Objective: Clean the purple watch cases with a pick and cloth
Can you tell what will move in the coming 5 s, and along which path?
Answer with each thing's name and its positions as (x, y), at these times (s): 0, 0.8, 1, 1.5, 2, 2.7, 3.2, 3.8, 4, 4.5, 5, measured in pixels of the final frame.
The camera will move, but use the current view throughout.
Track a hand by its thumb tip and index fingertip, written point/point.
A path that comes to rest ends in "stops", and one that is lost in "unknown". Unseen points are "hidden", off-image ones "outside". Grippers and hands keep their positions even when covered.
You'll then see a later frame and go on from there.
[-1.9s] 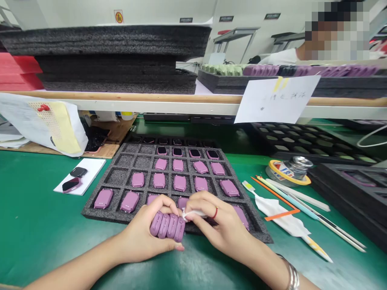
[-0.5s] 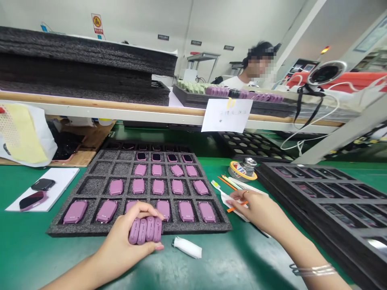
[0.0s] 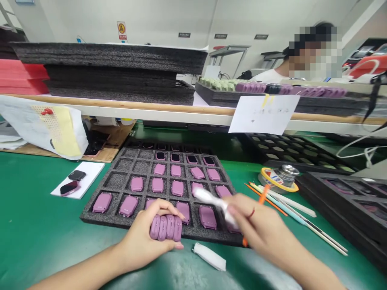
stack of purple watch cases: (166, 228) (163, 227) (162, 226) (165, 230) (163, 228) (163, 226) (165, 229) (165, 227) (165, 226) (165, 230) (167, 238)
crumpled white wipe: (230, 216) (222, 218) (223, 238) (276, 216) (277, 214) (291, 167) (236, 175) (191, 220) (187, 223) (210, 201) (261, 187)
white toothbrush: (233, 212) (232, 215) (228, 228) (277, 222) (277, 218) stops
orange pick: (256, 214) (254, 215) (253, 222) (310, 220) (297, 226) stops
left hand: (183, 248)/(175, 217) (182, 253)/(174, 211) (182, 254)/(173, 212) (181, 257)/(175, 218) (178, 246)/(176, 218) (177, 241)/(177, 217) (183, 254)/(176, 220) (183, 252)/(176, 212) (184, 250)/(176, 212) (185, 255)/(175, 213) (183, 259)/(179, 222)
right hand: (230, 204)/(223, 206) (213, 218)/(215, 231) (220, 219)/(219, 224) (269, 208)/(272, 207) (277, 210)/(283, 212) (292, 164)/(293, 162) (231, 177)/(233, 176) (187, 216)/(184, 220) (184, 221)/(180, 224) (203, 196)/(201, 198) (248, 181)/(255, 188)

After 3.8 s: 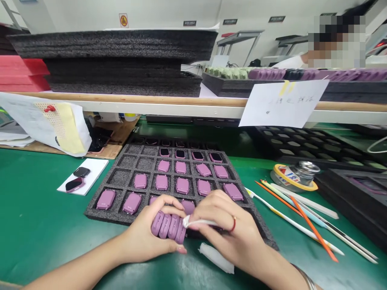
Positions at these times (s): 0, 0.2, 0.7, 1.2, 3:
stack of purple watch cases: (169, 227) (169, 226) (169, 230) (171, 240) (169, 227)
crumpled white wipe: (197, 222) (192, 224) (216, 201) (273, 186) (266, 213)
left hand: (188, 255)/(180, 212) (189, 252)/(181, 212) (189, 257)/(179, 213) (188, 262)/(184, 224) (180, 233)/(178, 209)
right hand: (192, 217)/(189, 221) (189, 223)/(185, 226) (209, 195)/(207, 198) (259, 179)/(266, 187) (306, 200)/(309, 212)

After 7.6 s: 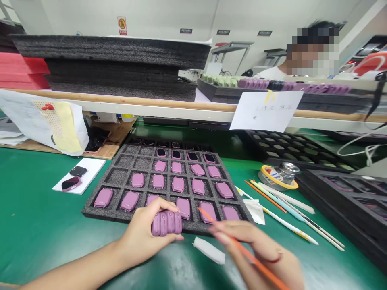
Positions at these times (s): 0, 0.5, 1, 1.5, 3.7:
stack of purple watch cases: (167, 223) (165, 227) (164, 225) (163, 226) (164, 233)
white toothbrush: (277, 217) (277, 217) (269, 210) hidden hidden
orange pick: (243, 250) (266, 215) stops
left hand: (179, 233)/(175, 214) (179, 241)/(177, 217) (178, 237)/(177, 214) (181, 243)/(174, 206) (180, 246)/(176, 205)
right hand: (226, 229)/(219, 232) (276, 198)/(274, 203) (265, 203)/(261, 205) (219, 223)/(202, 204) unknown

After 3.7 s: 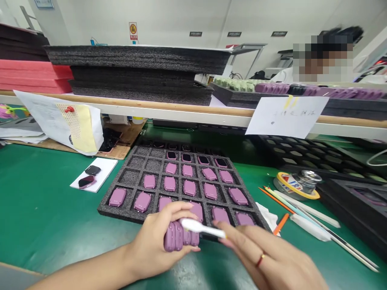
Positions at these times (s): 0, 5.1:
left hand: (197, 251)/(193, 208) (191, 237)/(193, 218)

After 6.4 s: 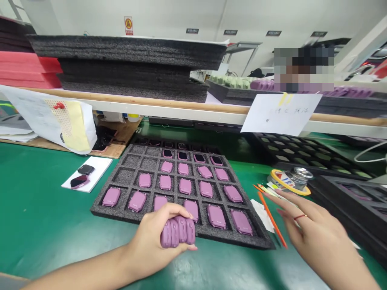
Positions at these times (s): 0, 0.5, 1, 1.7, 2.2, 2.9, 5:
stack of purple watch cases: (178, 232) (171, 233) (179, 221) (176, 221) (175, 224) (174, 232) (163, 216)
left hand: (192, 247)/(189, 219) (189, 256)/(186, 217) (196, 262)/(184, 190) (199, 256)/(183, 203) (196, 256)/(185, 202) (188, 242)/(189, 216) (162, 206)/(176, 201)
right hand: (276, 210)/(263, 198) (158, 263)/(159, 185) (166, 229)/(181, 171) (164, 233)/(178, 173) (163, 238)/(177, 177) (206, 184)/(193, 170) (178, 249)/(170, 233)

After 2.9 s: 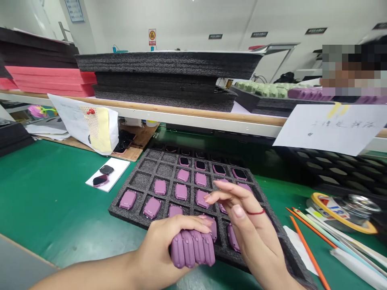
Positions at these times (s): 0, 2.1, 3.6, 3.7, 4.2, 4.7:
stack of purple watch cases: (192, 249) (182, 230) (183, 248) (180, 238) (180, 230) (179, 227)
single purple watch case: hidden (191, 230) (139, 180) stops
clear protective film: hidden hidden (194, 249) (189, 238) (188, 228) (194, 223)
left hand: (207, 263)/(210, 234) (182, 219)/(196, 215) (184, 213)/(204, 237) (180, 203)/(199, 234) (180, 199)/(195, 224) (177, 197)/(196, 218)
right hand: (232, 202)/(217, 184) (198, 270)/(190, 250) (168, 176)/(165, 179) (171, 205)/(174, 197) (201, 212)/(202, 223) (190, 243)/(185, 203)

